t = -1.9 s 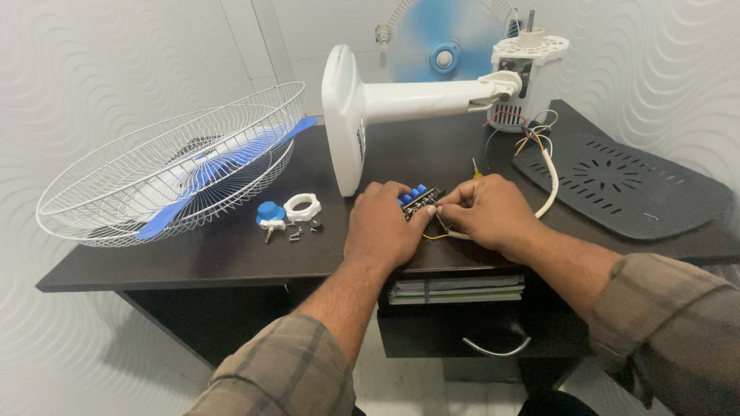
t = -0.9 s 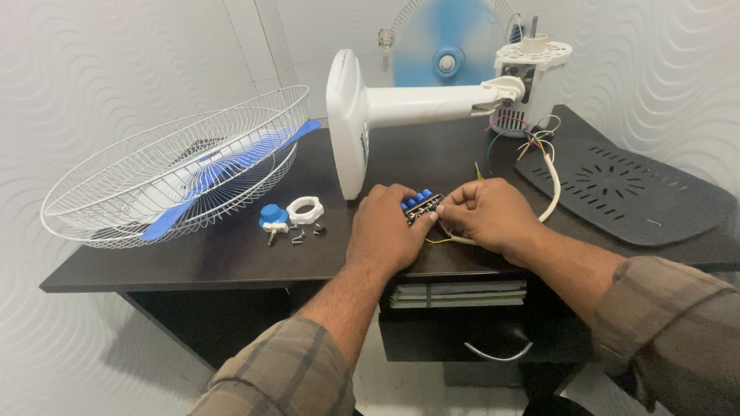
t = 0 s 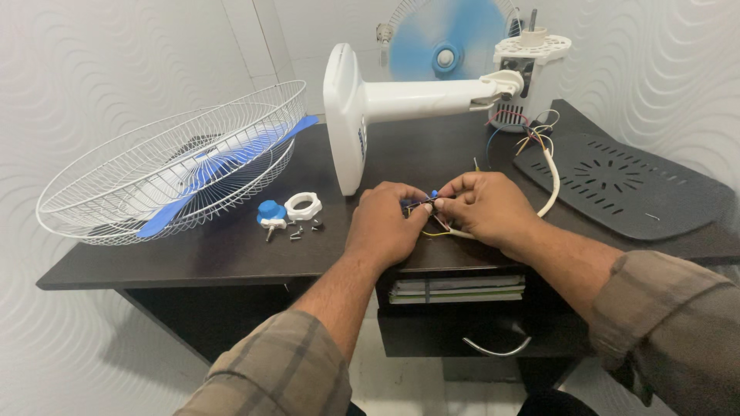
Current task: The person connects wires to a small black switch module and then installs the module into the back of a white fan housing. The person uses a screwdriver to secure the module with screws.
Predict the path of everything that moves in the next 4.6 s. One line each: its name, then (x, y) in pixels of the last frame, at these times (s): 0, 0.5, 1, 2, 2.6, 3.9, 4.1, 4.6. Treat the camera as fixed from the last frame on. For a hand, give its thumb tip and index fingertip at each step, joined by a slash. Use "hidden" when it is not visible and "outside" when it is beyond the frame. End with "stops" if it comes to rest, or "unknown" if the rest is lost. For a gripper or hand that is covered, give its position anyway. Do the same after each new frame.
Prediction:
left hand: (426, 210)/(422, 202) (433, 218)/(429, 209) (430, 205)/(423, 207) (423, 218)/(419, 203) (424, 214)/(420, 198) (423, 189)/(429, 210) (433, 203)/(428, 220) (435, 215)/(428, 216)
right hand: (437, 204)/(438, 203) (438, 202)/(439, 205) (441, 209)/(435, 205) (445, 201)/(454, 189) (452, 199)/(452, 198) (448, 212)/(441, 205) stops

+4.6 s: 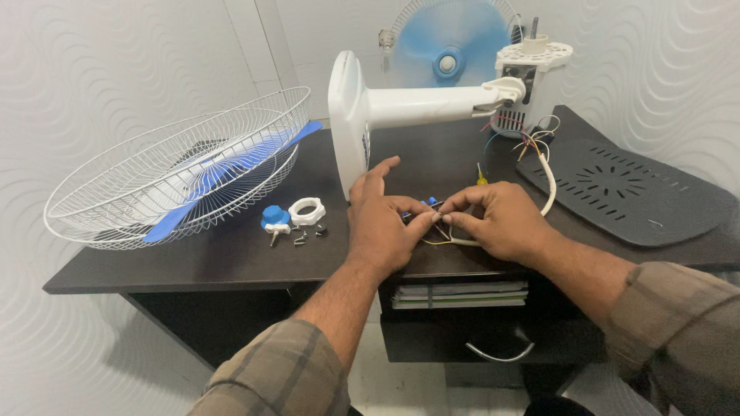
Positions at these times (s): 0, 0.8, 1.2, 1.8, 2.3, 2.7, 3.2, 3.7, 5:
black switch module with blue buttons: (424, 209) (423, 212) (423, 209) (425, 210) (426, 208) (427, 209) (424, 210) (425, 210) (441, 208)
white cable with colored wires: (546, 209) (546, 209) (543, 209) (543, 208) (547, 208) (547, 209) (543, 208) (546, 205) (539, 191)
right hand: (450, 220)/(444, 214) (451, 216)/(447, 208) (449, 218)/(444, 212) (448, 221)/(446, 215) (449, 215)/(445, 209) (446, 220)/(445, 214) (446, 221)/(444, 217) (453, 212)/(457, 212) (456, 196)/(450, 207)

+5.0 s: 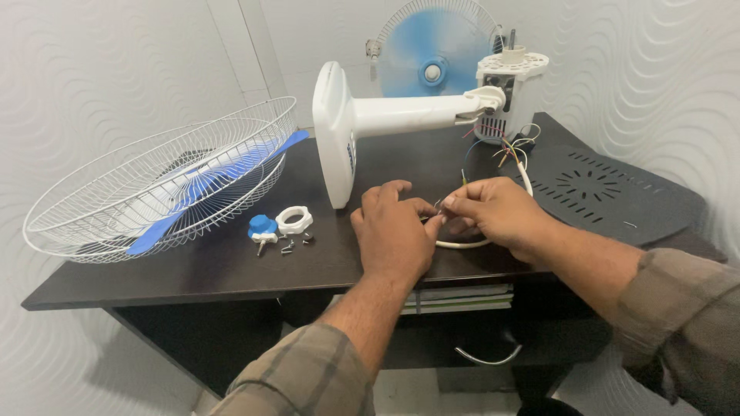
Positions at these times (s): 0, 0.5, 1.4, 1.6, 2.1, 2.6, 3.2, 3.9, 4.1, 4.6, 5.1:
white cable with colored wires: (530, 194) (530, 187) (539, 197) (502, 245) (539, 199) (503, 244) (537, 203) (534, 203) (533, 205) (531, 185) (533, 204)
left hand: (440, 224)/(431, 218) (441, 228)/(438, 218) (450, 229)/(441, 225) stops
right hand: (449, 201)/(443, 212) (453, 223)/(446, 210) (467, 188)/(477, 217) (471, 194)/(471, 187) (461, 219)/(458, 213) (473, 193)/(485, 202) (459, 209)/(466, 215) (455, 218)/(458, 216) (453, 212)/(464, 220) (461, 211)/(456, 192) (458, 214)/(460, 217)

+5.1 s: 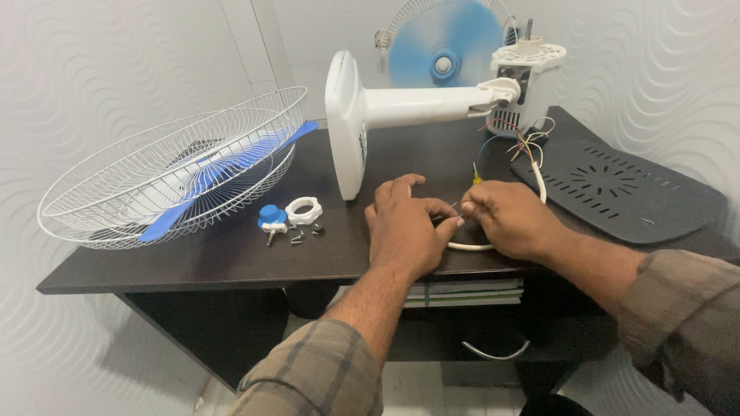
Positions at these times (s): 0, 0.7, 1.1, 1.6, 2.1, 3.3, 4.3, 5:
left hand: (459, 227)/(451, 222) (447, 207)/(441, 207) (440, 207)/(436, 185) (420, 226)/(409, 208) (414, 224)/(395, 195) (420, 220)/(405, 209) stops
right hand: (466, 209)/(467, 212) (444, 217)/(453, 208) (446, 213)/(446, 211) (448, 214)/(447, 212) (447, 205)/(444, 209) stops

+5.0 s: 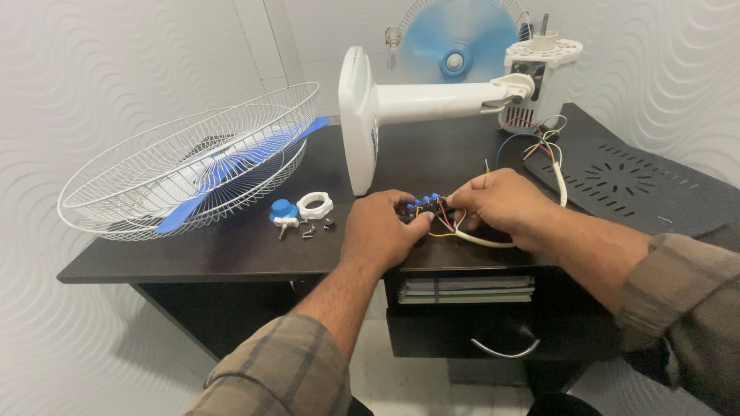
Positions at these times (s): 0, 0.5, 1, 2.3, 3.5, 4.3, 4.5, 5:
left hand: (428, 218)/(413, 205) (432, 222)/(417, 204) (432, 224)/(416, 207) (430, 213)/(433, 206) (421, 196)/(427, 188) (444, 207)/(439, 211) (443, 205)/(438, 207) (435, 198)/(434, 198)
right hand: (454, 200)/(452, 209) (449, 206)/(451, 214) (458, 210)/(459, 199) (454, 212)/(447, 207) (455, 213)/(447, 207) (457, 214)/(448, 200) (454, 211)/(451, 195) (462, 196)/(458, 193)

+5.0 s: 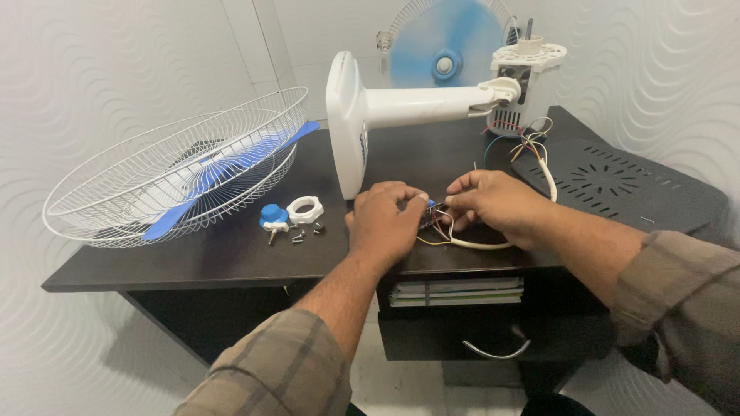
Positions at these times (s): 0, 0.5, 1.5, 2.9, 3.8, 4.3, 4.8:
white cable with colored wires: (553, 200) (529, 228) (553, 208) (542, 201) stops
left hand: (424, 202)/(423, 202) (388, 204)/(384, 200) (416, 232)/(401, 218) (412, 226)/(401, 195) (429, 207)/(425, 210) (423, 193)/(420, 210) (432, 204)/(430, 207)
right hand: (450, 199)/(447, 196) (510, 152)/(507, 158) (455, 201)/(456, 209) (446, 213)/(445, 214) (442, 214)/(434, 213) stops

